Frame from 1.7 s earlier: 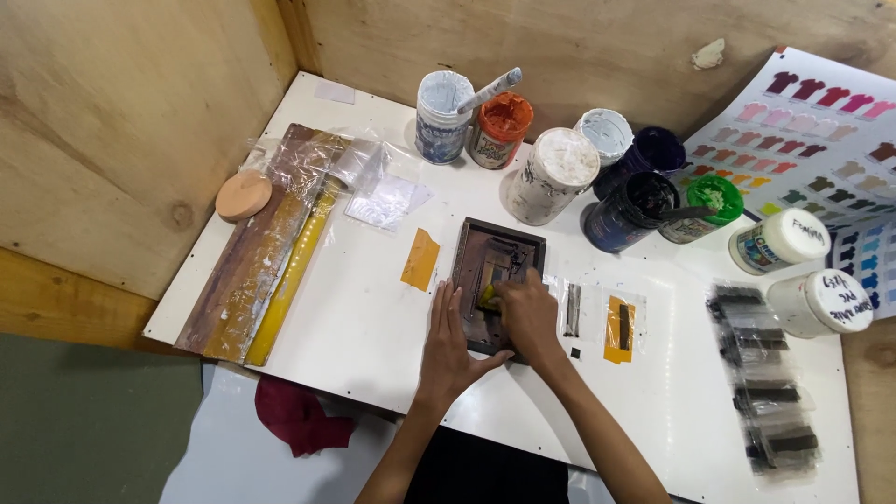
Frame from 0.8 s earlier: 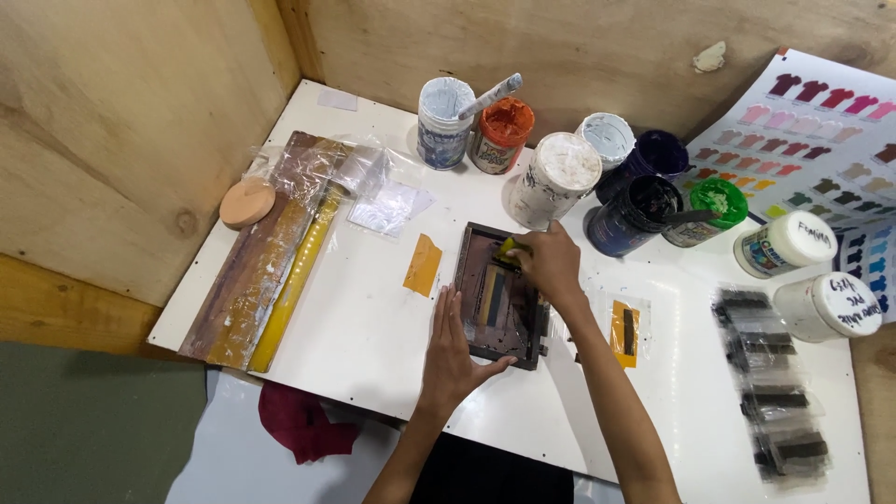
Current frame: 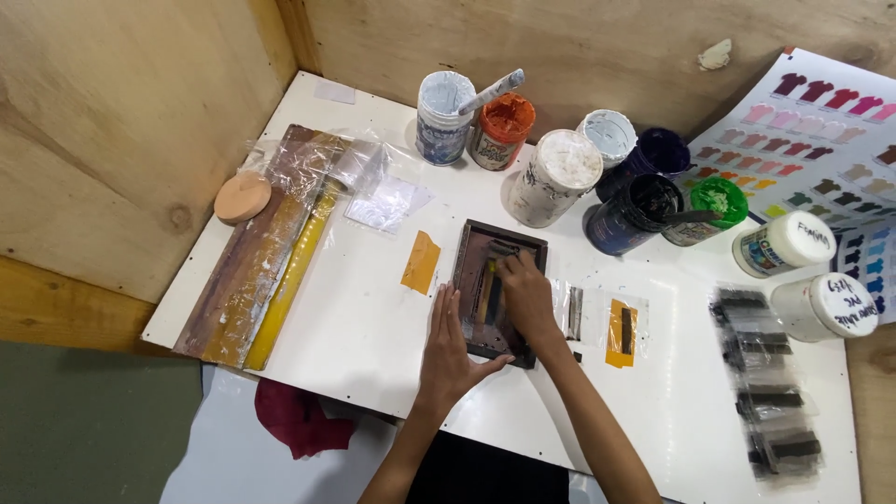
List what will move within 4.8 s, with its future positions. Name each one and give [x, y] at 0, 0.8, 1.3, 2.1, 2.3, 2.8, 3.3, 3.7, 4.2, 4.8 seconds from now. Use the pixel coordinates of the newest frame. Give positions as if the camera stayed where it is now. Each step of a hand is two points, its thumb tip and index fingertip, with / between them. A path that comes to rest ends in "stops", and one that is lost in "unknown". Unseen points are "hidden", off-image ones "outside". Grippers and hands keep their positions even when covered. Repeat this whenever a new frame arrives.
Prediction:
small wooden screen-printing frame: [498, 291] [497, 295] [499, 293] [498, 292] [497, 294] [498, 298] [499, 297] [496, 296] [492, 293] [441, 279]
small yellow squeegee: [496, 267] [501, 311] [493, 313] [503, 252] [504, 254] [508, 247] [514, 246] [514, 246] [514, 246] [458, 223]
left hand: [515, 355]/[460, 289] [512, 359]/[458, 292] [512, 360]/[459, 293] [514, 354]/[461, 289] [514, 356]/[462, 290] [512, 357]/[460, 293] [514, 366]/[468, 320] [508, 363]/[470, 337] [505, 363]/[459, 343] [451, 353]/[405, 339]
right hand: [507, 276]/[500, 268] [519, 307]/[511, 297] [506, 307]/[499, 304] [509, 250]/[507, 243] [507, 250]/[506, 243] [514, 239]/[508, 226] [569, 247]/[580, 230] [645, 304]/[657, 298] [638, 303]/[650, 303] [636, 306]/[645, 304]

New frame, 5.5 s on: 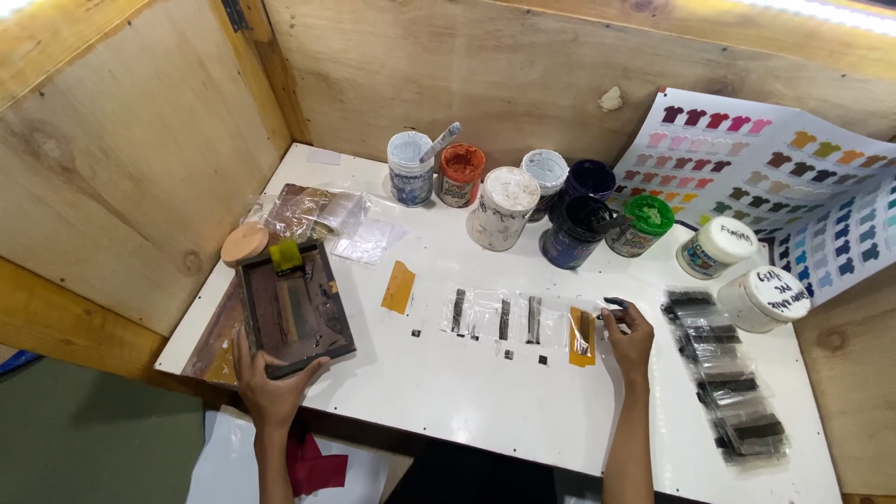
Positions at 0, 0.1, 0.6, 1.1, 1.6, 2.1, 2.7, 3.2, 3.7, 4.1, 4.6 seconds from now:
small wooden screen-printing frame: [294, 308] [295, 314] [308, 330] [323, 348] [324, 347] stops
small yellow squeegee: [286, 256] [286, 262] [300, 274] [318, 290] stops
clear plastic strip with black printed bars: [524, 319] [529, 319] [625, 313] [716, 273] [776, 244] [786, 248] [748, 293] [731, 346] [738, 352] [743, 363] [758, 359]
left hand: [322, 360]/[283, 372] [324, 366]/[284, 379] [337, 382]/[300, 394] [351, 405]/[313, 418] [352, 403]/[313, 415] [351, 403]/[314, 416] [351, 406]/[313, 415] [351, 405]/[311, 416] [349, 406]/[311, 415] [352, 407]/[301, 396] [606, 491]/[615, 480]
right hand: [603, 311]/[607, 301] [608, 309]/[610, 301] [709, 280]/[716, 258] [809, 230]/[813, 216] [875, 204]/[872, 193] [869, 208]/[872, 202] [844, 336]/[845, 324] [807, 407]/[809, 390] [823, 415]/[834, 395] [828, 429]/[836, 410] [830, 409]/[851, 390]

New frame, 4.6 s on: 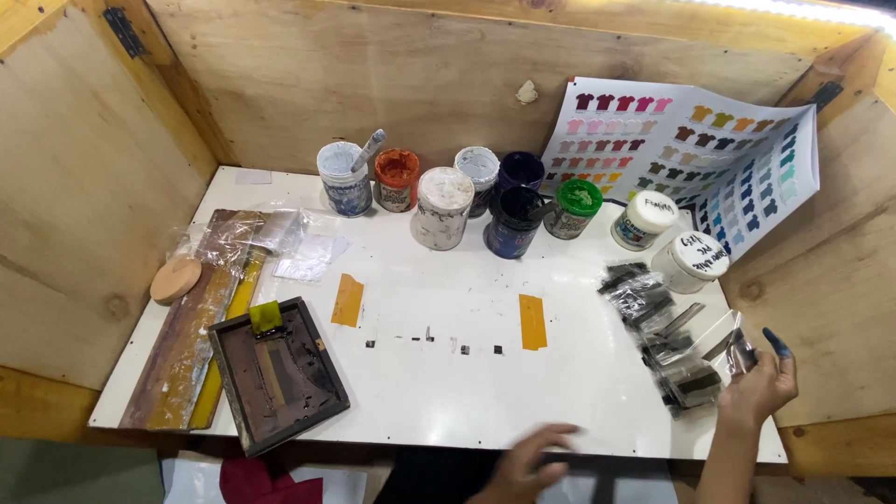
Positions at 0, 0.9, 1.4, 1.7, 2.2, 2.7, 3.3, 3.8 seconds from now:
clear plastic strip with black printed bars: [678, 319] [685, 365] [692, 346] [682, 336] [677, 326] [677, 327] [674, 320] [671, 319]
left hand: [562, 466]/[572, 453] [581, 302]/[638, 322] [587, 267]/[635, 281] [585, 254]/[602, 283] [615, 251]/[622, 249] [614, 259]/[609, 242] [624, 254]/[620, 239] [614, 257]/[612, 242]
right hand: [752, 354]/[765, 333] [763, 414]/[775, 399] [770, 404]/[788, 388] [760, 395]/[769, 381] [744, 389]/[749, 374] [756, 396]/[756, 388] [744, 395]/[747, 377] [732, 390]/[750, 379]

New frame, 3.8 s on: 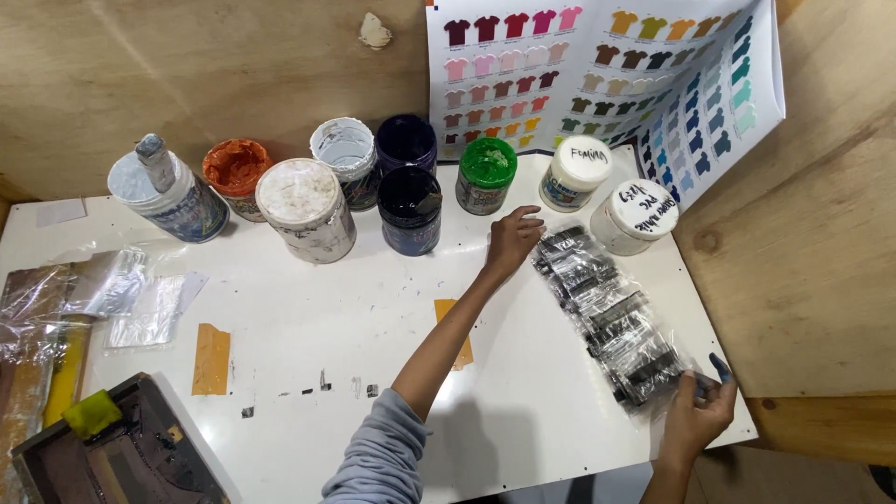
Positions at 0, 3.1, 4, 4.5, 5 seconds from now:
clear plastic strip with black printed bars: [610, 314] [569, 348] stops
blank clear plastic strip: hidden outside outside [235, 440] [323, 368]
left hand: [544, 230]/[540, 210] outside outside outside [201, 398]/[200, 368]
right hand: [691, 374]/[710, 358] [527, 377]/[541, 358] [269, 471]/[277, 387] [363, 365]/[351, 338] [410, 273]/[405, 285]

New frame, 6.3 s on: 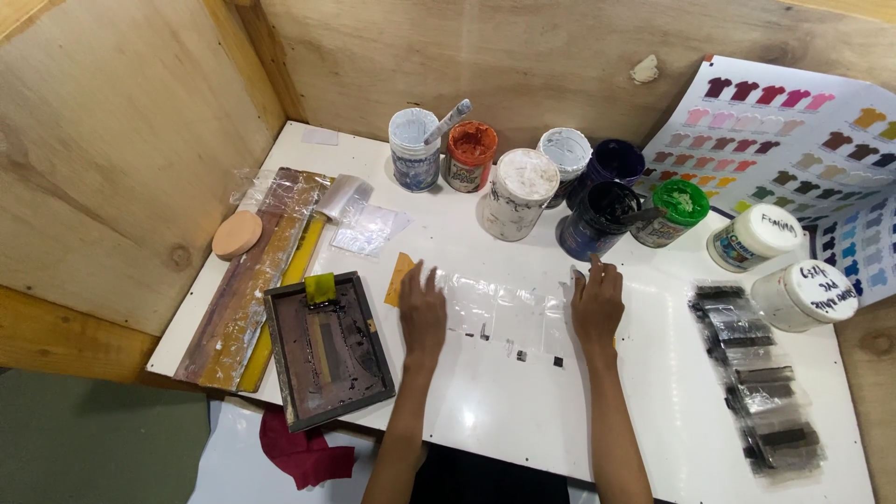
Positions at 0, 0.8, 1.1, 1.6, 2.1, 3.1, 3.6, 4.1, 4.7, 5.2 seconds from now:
small wooden screen-printing frame: [329, 349] [329, 349] [329, 349] [329, 349] [329, 349] [549, 329] [559, 327] [558, 330] stops
small yellow squeegee: [319, 288] [319, 288] [319, 288] [319, 288] [319, 288] [560, 271] [571, 274] stops
blank clear plastic strip: [508, 311] [502, 329] [506, 330] [504, 351] stops
left hand: [440, 291]/[437, 275] [463, 305]/[438, 280] [495, 314]/[469, 285] [375, 360]/[331, 320] [333, 417]/[310, 411] [533, 396]/[503, 384] [543, 391]/[514, 375] [545, 392]/[515, 375] [544, 392]/[515, 374] [531, 300]/[523, 280]
right hand: [580, 274]/[592, 257] [568, 309]/[588, 290] [543, 313]/[559, 291] [616, 311]/[642, 298] [617, 311]/[642, 297] [611, 311]/[597, 310] [595, 322]/[605, 296] [595, 325]/[600, 299] [593, 324]/[601, 300] [631, 264]/[643, 251]

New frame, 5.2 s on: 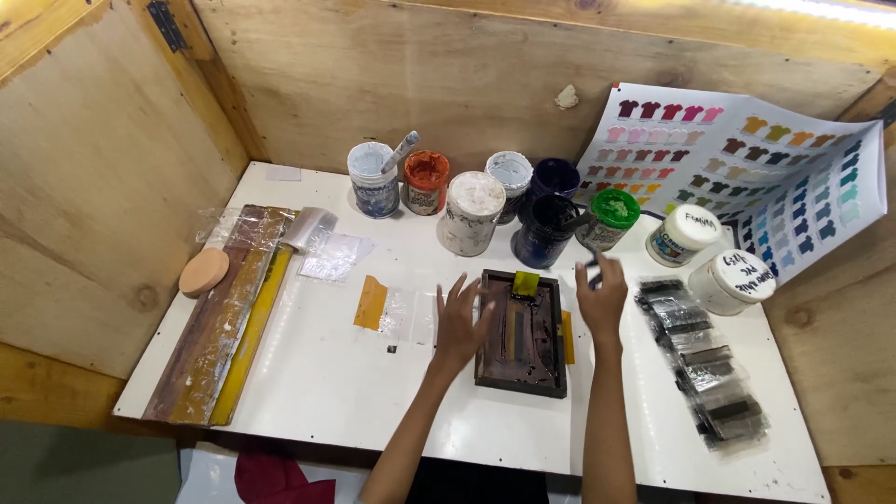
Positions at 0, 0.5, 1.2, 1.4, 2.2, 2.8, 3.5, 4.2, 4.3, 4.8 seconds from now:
long black ink spatula: [574, 221] [579, 210] [616, 216] [647, 220] [577, 281] [561, 283] [563, 275] [613, 199] [592, 206] [577, 223]
right hand: [579, 262]/[589, 249] [577, 214]/[590, 212] [628, 215]/[632, 217] [680, 226]/[680, 229] [594, 274]/[598, 277] [574, 277]/[577, 276] [575, 269]/[582, 270] [629, 195]/[638, 195] [602, 203]/[611, 204] [556, 271]/[563, 261]

